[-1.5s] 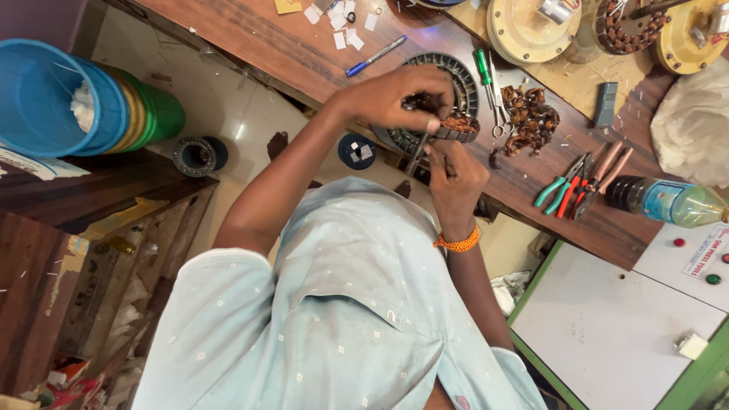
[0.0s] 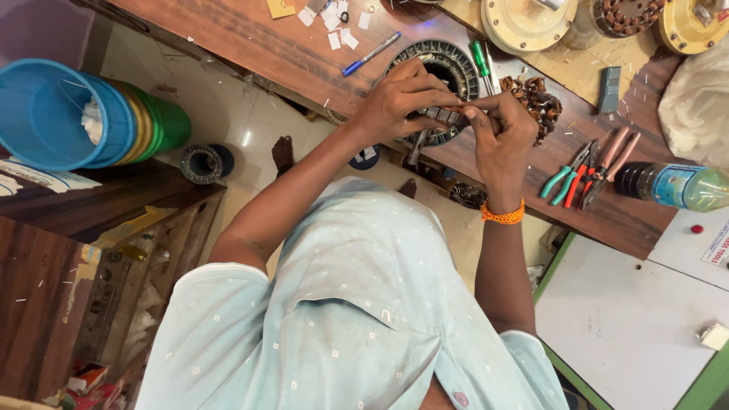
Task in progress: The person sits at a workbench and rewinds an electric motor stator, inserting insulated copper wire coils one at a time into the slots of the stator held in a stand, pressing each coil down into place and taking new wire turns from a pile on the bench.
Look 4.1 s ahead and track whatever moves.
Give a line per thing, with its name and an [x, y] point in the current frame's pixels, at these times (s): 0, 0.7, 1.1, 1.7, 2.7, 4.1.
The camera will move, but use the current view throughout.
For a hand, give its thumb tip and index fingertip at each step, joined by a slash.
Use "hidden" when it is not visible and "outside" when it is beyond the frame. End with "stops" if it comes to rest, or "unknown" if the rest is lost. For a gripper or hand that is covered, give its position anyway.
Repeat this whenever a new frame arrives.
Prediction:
left hand: [444, 131]/[456, 101] [443, 127]/[449, 99] [452, 122]/[444, 98] [425, 106]/[431, 103] [446, 136]/[441, 109] [437, 143]/[432, 114]
right hand: [468, 107]/[474, 108] [463, 103]/[468, 111] [468, 87]/[473, 92] [430, 130]/[439, 128] [464, 109]/[472, 111] [461, 139]/[468, 139]

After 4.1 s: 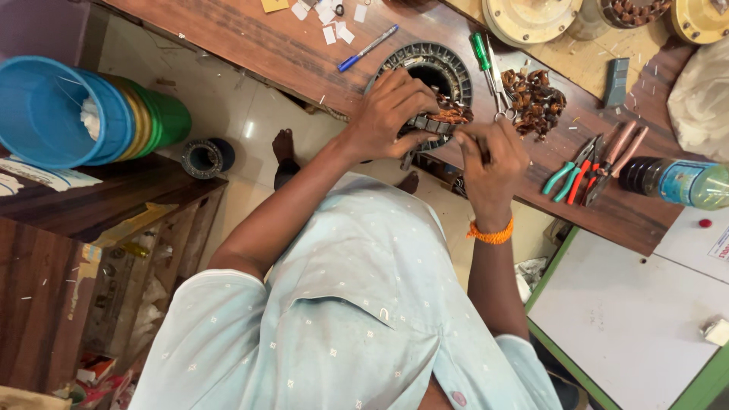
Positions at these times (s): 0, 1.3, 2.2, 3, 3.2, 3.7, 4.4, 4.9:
left hand: [437, 138]/[430, 109] [428, 148]/[441, 113] [429, 135]/[437, 106] [427, 109]/[435, 103] [418, 113]/[427, 108] [429, 141]/[436, 111] [431, 138]/[436, 110] [439, 110]/[444, 100]
right hand: [461, 134]/[468, 133] [423, 148]/[427, 144] [456, 116]/[463, 122] [442, 109]/[456, 110] [421, 138]/[431, 136] [447, 146]/[453, 146] [458, 121]/[465, 122] [458, 100]/[468, 100]

